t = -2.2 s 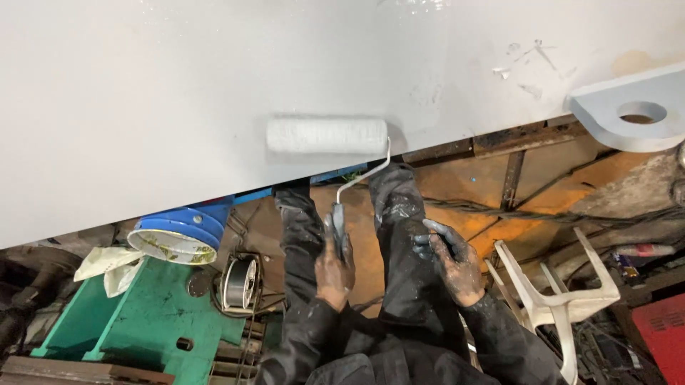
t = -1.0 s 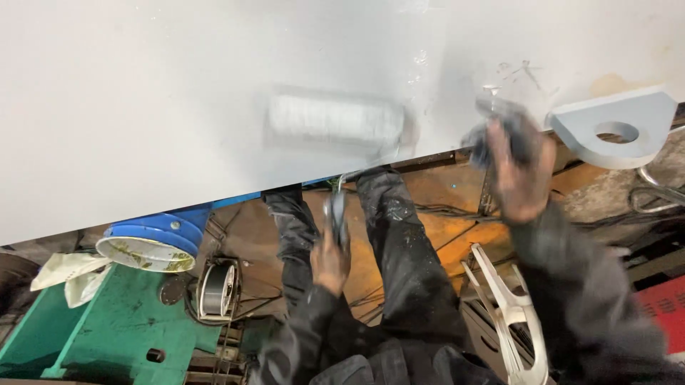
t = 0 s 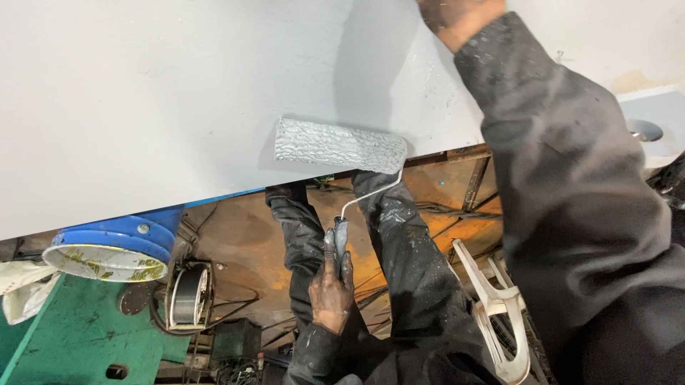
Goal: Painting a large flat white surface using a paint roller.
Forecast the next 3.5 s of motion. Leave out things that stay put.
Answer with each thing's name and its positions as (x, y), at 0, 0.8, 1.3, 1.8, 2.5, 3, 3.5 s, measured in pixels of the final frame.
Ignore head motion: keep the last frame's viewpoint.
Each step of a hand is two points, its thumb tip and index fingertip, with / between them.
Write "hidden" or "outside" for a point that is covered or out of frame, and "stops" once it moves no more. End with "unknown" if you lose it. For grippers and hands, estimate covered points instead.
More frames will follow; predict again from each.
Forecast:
paint-stained grey rag: hidden hidden hidden hidden (477, 32) (500, 39) (527, 46)

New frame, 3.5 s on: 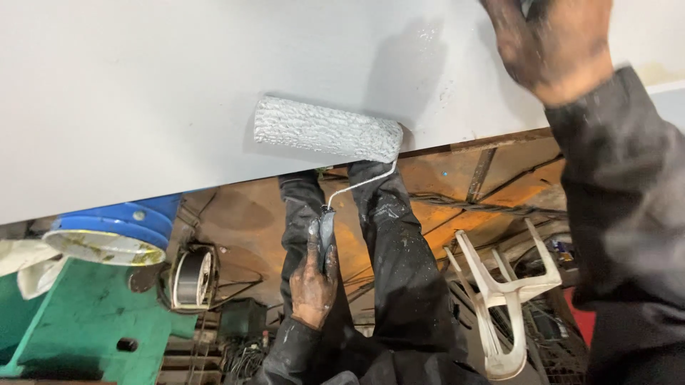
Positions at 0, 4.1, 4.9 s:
large paint roller with grey handle: (327, 129) (359, 122) (366, 122)
paint-stained grey rag: (531, 9) hidden (469, 203)
left hand: (331, 255)/(311, 226) (344, 261)/(325, 227) (336, 255)/(323, 223)
right hand: (511, 15)/(509, 12) (590, 132)/(583, 131) (461, 200)/(468, 188)

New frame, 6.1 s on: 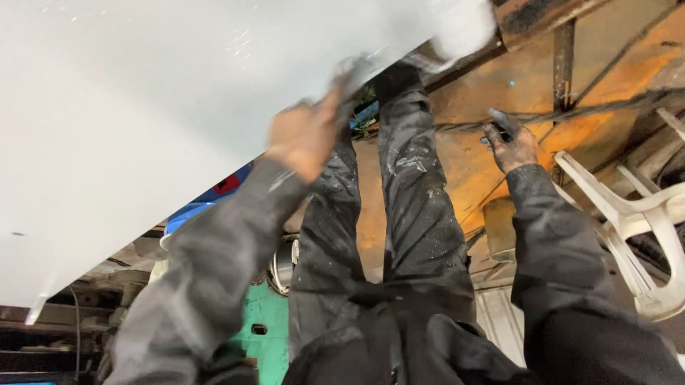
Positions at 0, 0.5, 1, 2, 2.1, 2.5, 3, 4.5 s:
large paint roller with grey handle: (455, 27) (267, 109) (336, 26) (274, 62) (266, 63) (235, 37) outside (243, 91)
paint-stained grey rag: (501, 127) (511, 146) (528, 137) (548, 98) (556, 111) (582, 93) (579, 73) hidden
left hand: (319, 123)/(341, 71) (240, 216)/(229, 184) (352, 166)/(326, 144) (346, 172)/(329, 154) (334, 158)/(317, 143) outside (279, 113)/(266, 105) (306, 173)/(320, 150)
right hand: (487, 130)/(490, 112) (506, 138)/(503, 132) (512, 139)/(514, 122) (536, 105)/(534, 97) (539, 115)/(536, 102) (563, 97)/(558, 84) (565, 81)/(554, 69) (352, 143)/(353, 126)

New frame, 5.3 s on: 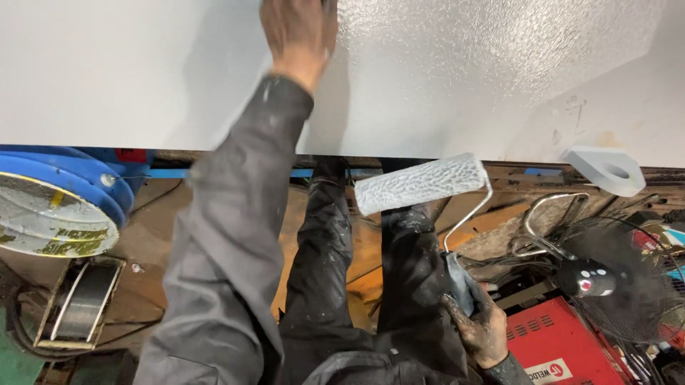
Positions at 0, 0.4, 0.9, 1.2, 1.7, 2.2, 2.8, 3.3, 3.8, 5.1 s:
large paint roller with grey handle: (420, 184) (445, 173) (445, 146) (485, 54) (496, 88) (498, 75) (496, 75) (463, 75) hidden (359, 148)
paint-stained grey rag: (329, 11) (297, 33) (261, 59) (232, 195) hidden hidden hidden hidden hidden (316, 267)
left hand: outside (304, 18)/outside (283, 67)/(265, 62) (248, 188)/(242, 178) (323, 26)/outside (308, 33)/(313, 2) (305, 24)/(298, 26) (277, 269)/(249, 272) (288, 272)/(300, 276) (312, 262)/(316, 264)
right hand: (453, 299)/(461, 279) (459, 296)/(474, 275) (475, 269)/(493, 243) (495, 219)/(512, 195) (499, 231)/(514, 212) (506, 225)/(524, 198) (506, 226)/(526, 198) (523, 210)/(540, 174) (342, 43)/(355, 49) (426, 212)/(424, 183)

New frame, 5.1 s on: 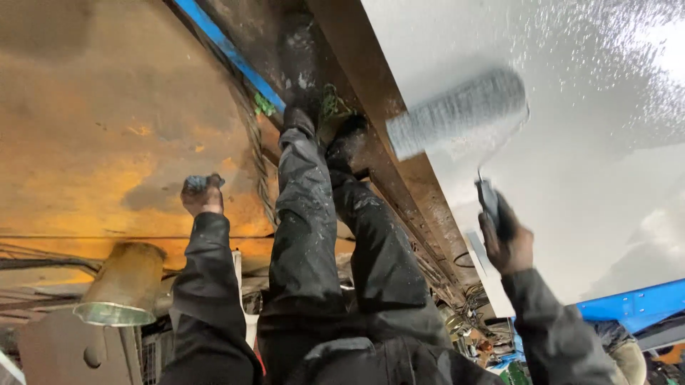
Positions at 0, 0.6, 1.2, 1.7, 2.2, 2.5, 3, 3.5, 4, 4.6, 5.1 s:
large paint roller with grey handle: (458, 111) outside outside (588, 98) (580, 223) (543, 233) (542, 248) (525, 245) (521, 237) (521, 197) (379, 181)
blue paint bucket: outside outside outside hidden (398, 119) (417, 181) (457, 241) (561, 321) (602, 322) (310, 176) (301, 125)
paint-stained grey rag: (200, 185) (193, 92) (112, 17) outside (101, 9) (156, 109) (213, 191) (308, 223) (315, 238) (267, 215) (283, 196)
left hand: (199, 175)/(201, 181) (198, 79)/(212, 81) (58, 16)/outside outside outside (120, 94)/(156, 66) (187, 188)/(210, 159) (305, 214)/(315, 197) (309, 223)/(318, 218) (250, 204)/(258, 201) (284, 188)/(286, 181)
right hand: (482, 211)/(497, 187) (478, 118)/(491, 82) (525, 182)/(535, 158) (478, 237)/(493, 218) (477, 287)/(478, 267) (461, 295)/(458, 273) (463, 302)/(464, 276) (454, 310)/(455, 290) (463, 310)/(467, 293) (484, 297)/(495, 279) (433, 280)/(449, 253)

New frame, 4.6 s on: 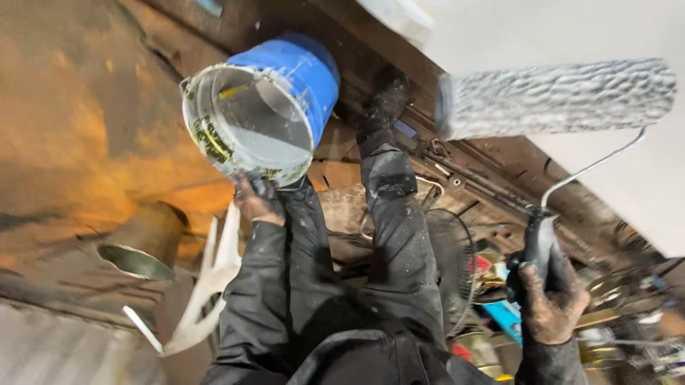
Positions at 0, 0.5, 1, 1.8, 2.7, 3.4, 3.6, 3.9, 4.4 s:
large paint roller with grey handle: (554, 99) (326, 88) (234, 63) (340, 50) (294, 84) (292, 74) stops
blue paint bucket: (260, 109) (299, 79) (354, 59) (385, 49) (393, 59) (408, 42) (402, 48) (384, 48) (375, 58)
small paint roller with yellow handle: (230, 92) (230, 92) hidden hidden hidden hidden hidden (333, 40) (337, 28)
paint-stained grey rag: (258, 187) (275, 167) (274, 154) (276, 142) hidden hidden hidden hidden hidden
left hand: (236, 174)/(248, 173) (273, 156)/(280, 151) (284, 149)/(274, 143) (284, 138)/(282, 135) (256, 146)/(272, 124) (262, 146)/(272, 124) (265, 147)/(275, 126) (257, 140)/(269, 117) (258, 140)/(270, 119)
right hand: (524, 264)/(540, 239) (432, 232)/(448, 189) (347, 137)/(353, 87) (373, 63)/(368, 53) (329, 92)/(329, 65) (345, 48)/(336, 33) (328, 22)/(331, 18) (304, 42)/(324, 22) (308, 56)/(324, 49)

